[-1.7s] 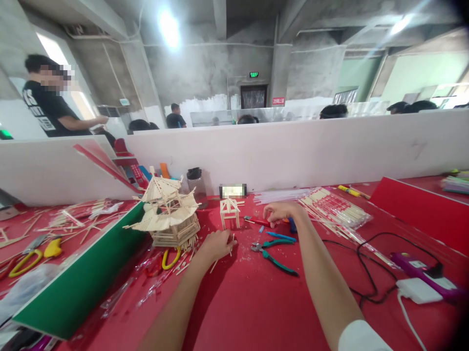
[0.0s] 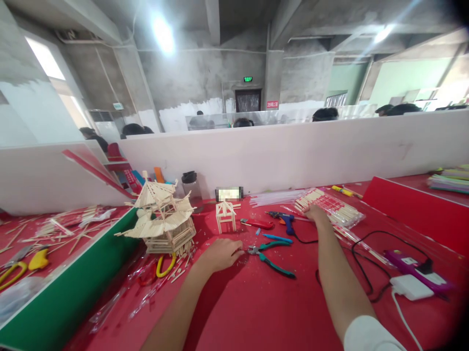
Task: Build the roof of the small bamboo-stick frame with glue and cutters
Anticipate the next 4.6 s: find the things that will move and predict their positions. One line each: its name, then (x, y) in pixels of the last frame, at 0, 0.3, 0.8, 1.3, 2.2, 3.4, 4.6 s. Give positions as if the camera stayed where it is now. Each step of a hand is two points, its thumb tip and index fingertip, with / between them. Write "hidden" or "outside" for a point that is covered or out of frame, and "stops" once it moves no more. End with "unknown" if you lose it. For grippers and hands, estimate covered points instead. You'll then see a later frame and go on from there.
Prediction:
long bamboo chopstick: hidden hidden hidden hidden hidden (241, 240) (220, 261)
long bamboo chopstick: hidden hidden hidden hidden hidden (235, 243) (221, 267)
left hand: (242, 252)/(239, 253) (241, 252)/(239, 253) (241, 252)/(239, 254) (241, 253)/(239, 253) (241, 252)/(239, 252) (245, 226)/(249, 234) (221, 219)/(217, 230)

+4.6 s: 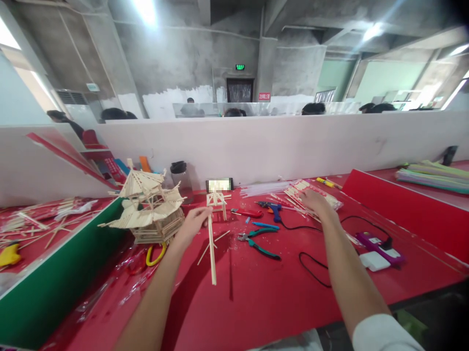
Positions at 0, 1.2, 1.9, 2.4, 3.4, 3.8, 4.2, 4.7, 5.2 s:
long bamboo chopstick: (211, 248) (221, 229) (228, 211) stops
long bamboo chopstick: (213, 250) (243, 247) stops
left hand: (212, 208)/(208, 219) (208, 206)/(208, 218) (207, 212)/(205, 202) (209, 215)/(206, 204) (211, 215)/(211, 208) stops
right hand: (300, 195)/(300, 198) (222, 239)/(223, 239) (237, 221)/(236, 225) (237, 220)/(236, 224) (237, 219)/(236, 221) (238, 218)/(236, 222) (238, 218)/(237, 222) (238, 219)/(238, 224) (238, 222)/(238, 227)

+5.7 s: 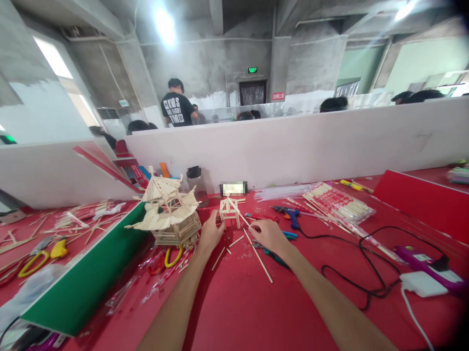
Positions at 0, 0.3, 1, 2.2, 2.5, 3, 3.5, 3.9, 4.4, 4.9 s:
blue pen-shaped tool: (289, 235) (289, 235) (289, 235) (289, 235) (289, 235) (289, 235) (289, 235) (275, 231) (265, 222) (246, 220)
left hand: (224, 221)/(224, 214) (224, 220)/(224, 214) (218, 221)/(218, 209) (244, 223)/(247, 224) (246, 222)/(248, 225) stops
right hand: (252, 228)/(252, 233) (251, 227)/(251, 232) (250, 227)/(252, 232) (250, 228)/(251, 233) (249, 227)/(253, 235) (249, 228)/(254, 235) (277, 214)/(275, 216) (274, 227)/(275, 228) (270, 222)/(270, 223) (255, 215)/(250, 210)

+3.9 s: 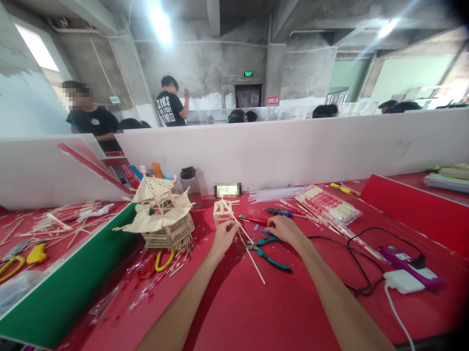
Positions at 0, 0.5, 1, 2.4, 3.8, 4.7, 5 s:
blue pen-shaped tool: (268, 232) (259, 223) (241, 221) (240, 223) (238, 223) (241, 222) (248, 220)
right hand: (267, 229)/(268, 229) (264, 223)/(263, 225) (249, 216)/(244, 211) (240, 224)/(234, 216) (240, 224)/(235, 216) (243, 223)/(237, 216) (249, 218)/(243, 212)

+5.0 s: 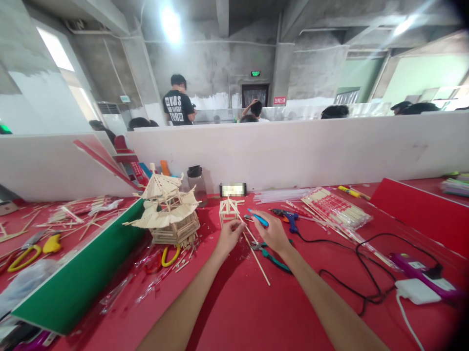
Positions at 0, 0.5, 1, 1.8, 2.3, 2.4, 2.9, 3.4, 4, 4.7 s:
blue pen-shaped tool: (259, 219) (279, 215) (278, 225) (283, 220) stops
long bamboo chopstick: (245, 225) (245, 225) (245, 225) (253, 233) (259, 237) (261, 238) (269, 232) (281, 210) (261, 226) (249, 236)
left hand: (247, 223)/(245, 230) (247, 222)/(245, 229) (248, 225)/(247, 230) (256, 233)/(252, 241) (248, 228)/(246, 213) (252, 234)/(253, 227) (244, 224)/(244, 218) (262, 259)/(261, 264) (249, 229)/(249, 213) (249, 226)/(248, 213)
right hand: (255, 219)/(249, 212) (278, 219)/(274, 218) (278, 223)/(275, 220) (253, 228)/(253, 232) (255, 230)/(260, 233) (257, 231)/(261, 233) (264, 230)/(264, 233) (278, 207)/(278, 209) (258, 224)/(261, 222) (246, 236)/(256, 233)

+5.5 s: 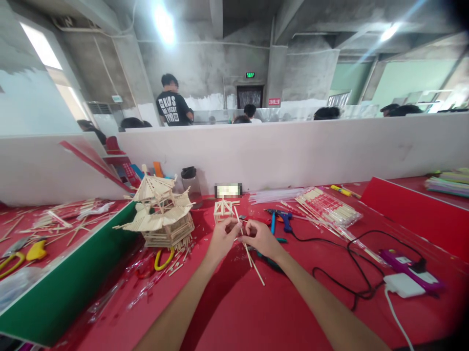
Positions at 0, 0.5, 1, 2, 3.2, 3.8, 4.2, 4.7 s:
teal-handled cutting pliers: (267, 257) (267, 257) (267, 257) (267, 257) (264, 254) (261, 229) (257, 234) (255, 233)
long bamboo chopstick: (243, 237) (245, 235) (249, 229) (250, 228) (236, 238) (236, 237) (239, 239) (240, 239)
left hand: (242, 224)/(243, 227) (235, 225)/(237, 230) (206, 234)/(204, 236) unknown
right hand: (240, 238)/(250, 235) (240, 235)/(246, 231) (245, 227)/(250, 224) (246, 227)/(250, 223) (262, 266)/(262, 242) (262, 238)/(260, 229) (257, 242)/(251, 232) (255, 241)/(251, 231)

